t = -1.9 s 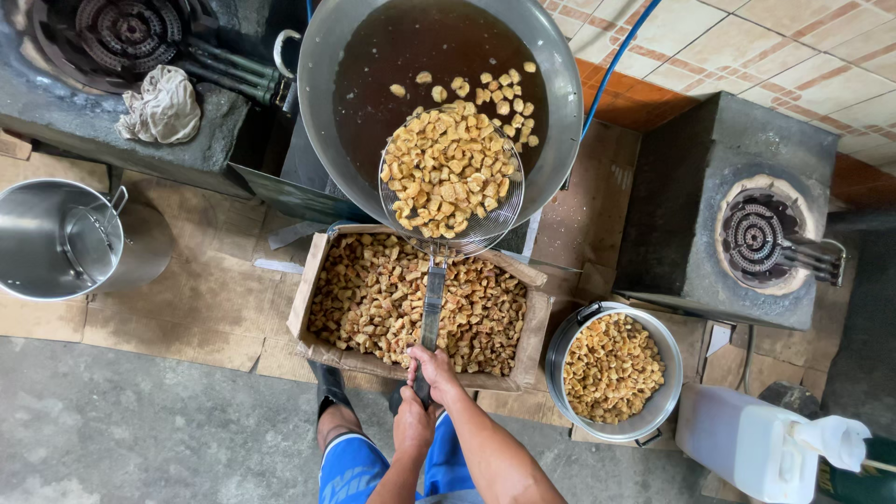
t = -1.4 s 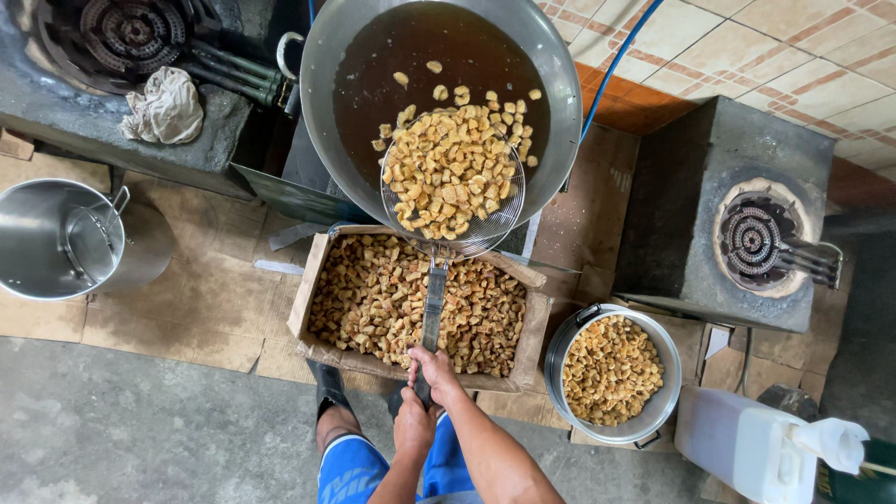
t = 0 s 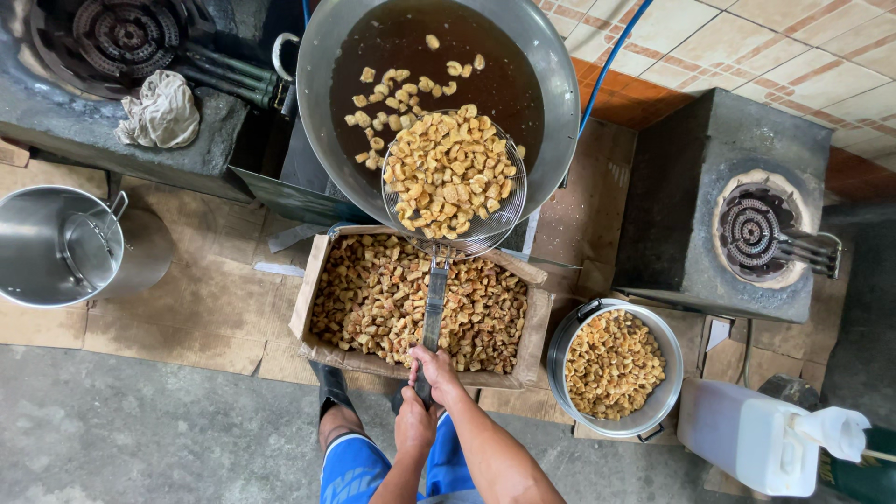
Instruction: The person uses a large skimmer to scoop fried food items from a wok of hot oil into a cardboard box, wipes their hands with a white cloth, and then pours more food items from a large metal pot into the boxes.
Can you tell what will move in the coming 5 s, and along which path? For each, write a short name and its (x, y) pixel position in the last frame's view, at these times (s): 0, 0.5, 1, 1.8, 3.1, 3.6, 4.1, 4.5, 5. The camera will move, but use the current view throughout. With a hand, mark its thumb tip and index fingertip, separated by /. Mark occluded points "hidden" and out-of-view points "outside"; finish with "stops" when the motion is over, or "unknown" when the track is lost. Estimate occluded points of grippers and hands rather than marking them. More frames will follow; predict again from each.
large wire skimmer with long handle: (448, 224) (448, 225) (449, 227) (446, 228) (442, 229) (449, 236) (528, 277) (637, 419) (678, 475)
left hand: (438, 405)/(413, 397) (437, 405)/(413, 398) (437, 407)/(413, 399) (428, 411)/(406, 400) (393, 414)/(374, 402) (393, 418)/(373, 404) (408, 429)/(395, 405) (485, 503)/(480, 471) outside
right hand: (411, 349)/(412, 357) (411, 350)/(411, 358) (411, 351)/(413, 358) (410, 352)/(408, 364) (383, 355)/(383, 364) (385, 358)/(384, 367) (429, 374)/(425, 386) (529, 459)/(529, 460) (598, 500)/outside

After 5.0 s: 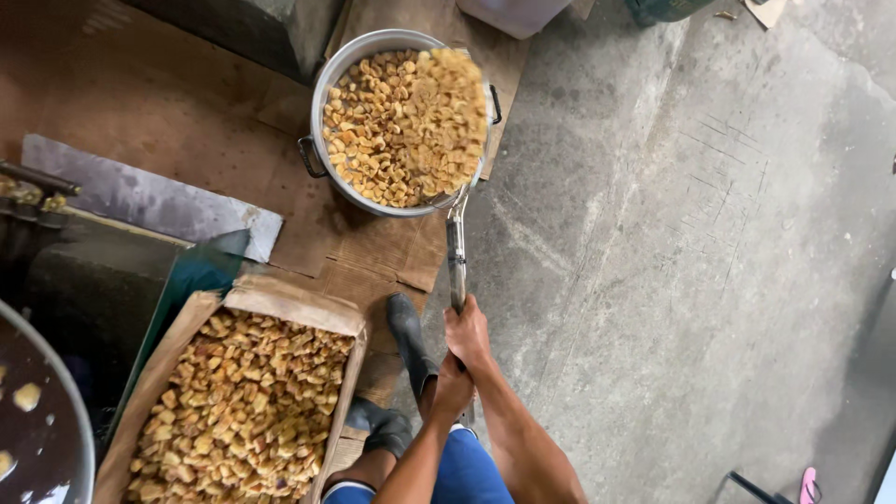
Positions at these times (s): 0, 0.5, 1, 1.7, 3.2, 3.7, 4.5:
large wire skimmer with long handle: (455, 175) (455, 175) (314, 166) outside outside outside outside
left hand: (474, 361)/(472, 349) (481, 340)/(491, 343) (433, 405)/(419, 403) (70, 424)/(90, 408) outside outside outside
right hand: (448, 306)/(459, 307) (460, 295)/(472, 289) (372, 363)/(381, 363) outside/(6, 388) outside outside outside

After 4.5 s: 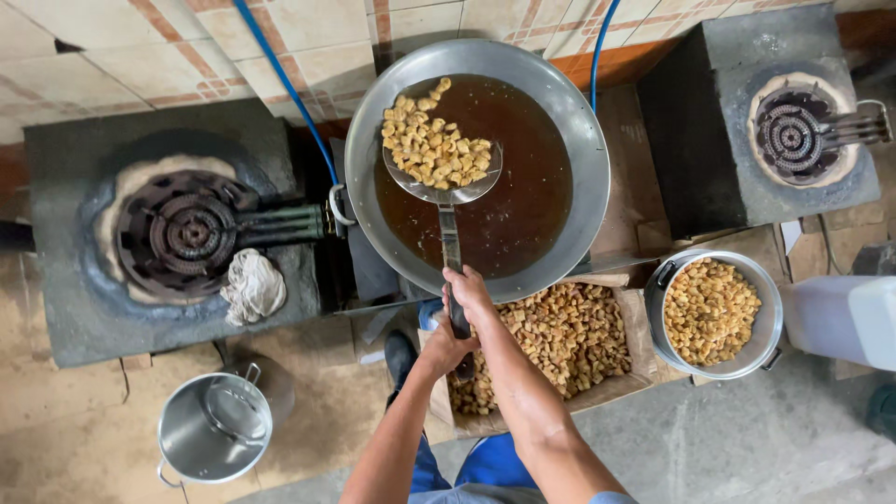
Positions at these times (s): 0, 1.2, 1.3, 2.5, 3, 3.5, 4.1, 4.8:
large wire skimmer with long handle: (445, 182) (535, 182) (532, 174) (504, 187) (510, 201) (481, 196) (469, 172) (497, 171)
left hand: (482, 342)/(453, 305) (543, 351)/(539, 343) (544, 342)/(541, 334) (493, 301)/(490, 300) (468, 300)/(463, 295) (452, 311)/(447, 307) (453, 309)/(448, 306) (455, 296)/(451, 293)
right hand: (444, 269)/(447, 275) (524, 270)/(525, 274) (522, 261)/(525, 267) (500, 305)/(500, 307) (507, 312)/(507, 313) (479, 286)/(487, 287) (469, 270)/(470, 277) (497, 253)/(500, 260)

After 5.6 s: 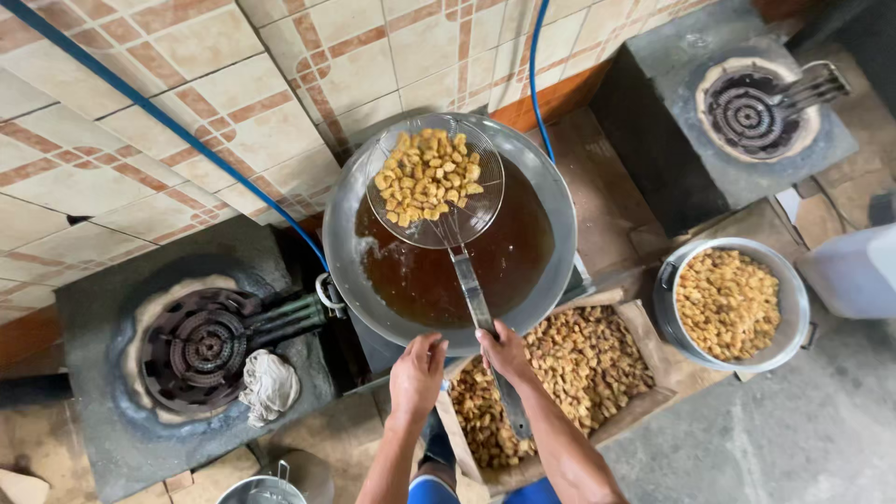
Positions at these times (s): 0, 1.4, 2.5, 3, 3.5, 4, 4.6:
large wire skimmer with long handle: (447, 220) (546, 372) (552, 366) (557, 360) (559, 367) (555, 363) (563, 363)
left hand: (443, 344)/(436, 339) (587, 459)/(569, 441) (580, 471)/(568, 458) (589, 462)/(574, 451) (594, 466)/(584, 454) (595, 457)/(585, 449) (597, 458)/(588, 450)
right hand: (479, 332)/(480, 332) (607, 461)/(612, 465) (607, 461)/(613, 461) (619, 448)/(622, 444) (629, 454)/(633, 451) (625, 457)/(625, 451) (628, 463)/(620, 449)

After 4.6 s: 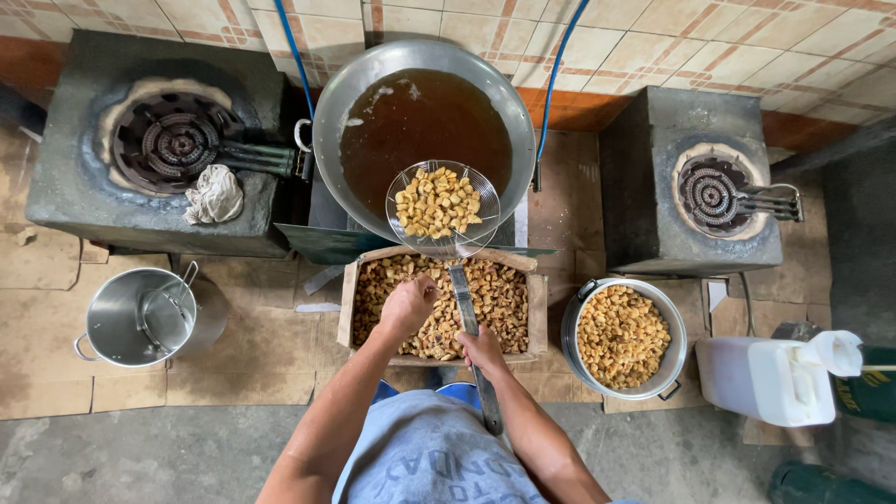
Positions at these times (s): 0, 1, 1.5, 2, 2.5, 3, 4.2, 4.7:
left hand: (434, 292)/(432, 290) (429, 301)/(426, 298) (428, 302)/(427, 301) stops

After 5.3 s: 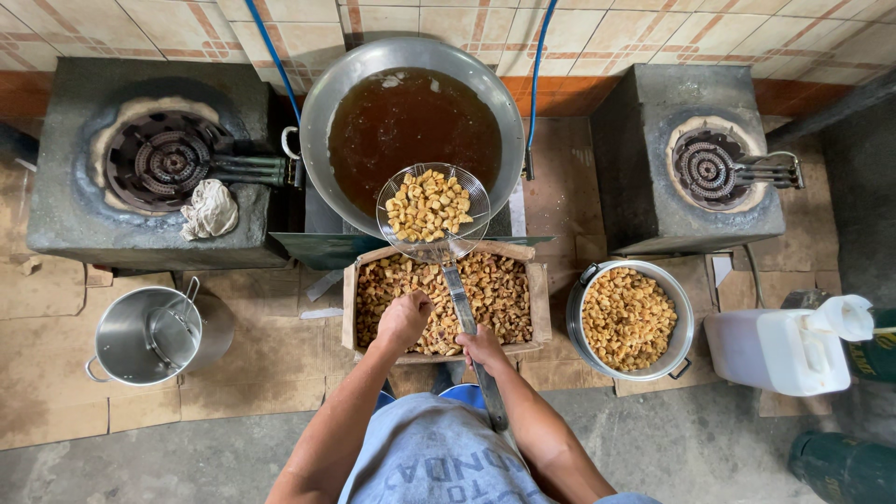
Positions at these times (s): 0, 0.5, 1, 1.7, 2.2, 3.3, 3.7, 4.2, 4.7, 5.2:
large wire skimmer with long handle: (441, 244) (440, 243) (440, 243) (446, 232) (439, 245) (525, 255) (643, 340) (698, 379) (686, 370) (671, 366)
left hand: (430, 306)/(428, 306) (430, 305)/(428, 306) (430, 306)/(427, 306) (427, 309)/(422, 308) (430, 313)/(427, 313) (494, 359)/(491, 338) (565, 424)/(563, 405) (621, 440)/(620, 422) (625, 425)/(618, 417) (619, 424)/(617, 421)
right hand: (458, 338)/(466, 338) (458, 338)/(465, 337) (459, 338)/(466, 338) (460, 337)/(466, 340) (458, 342)/(464, 343) (480, 365)/(483, 375) (564, 426)/(559, 438) (620, 438)/(613, 450) (628, 423)/(629, 431) (616, 421)/(619, 428)

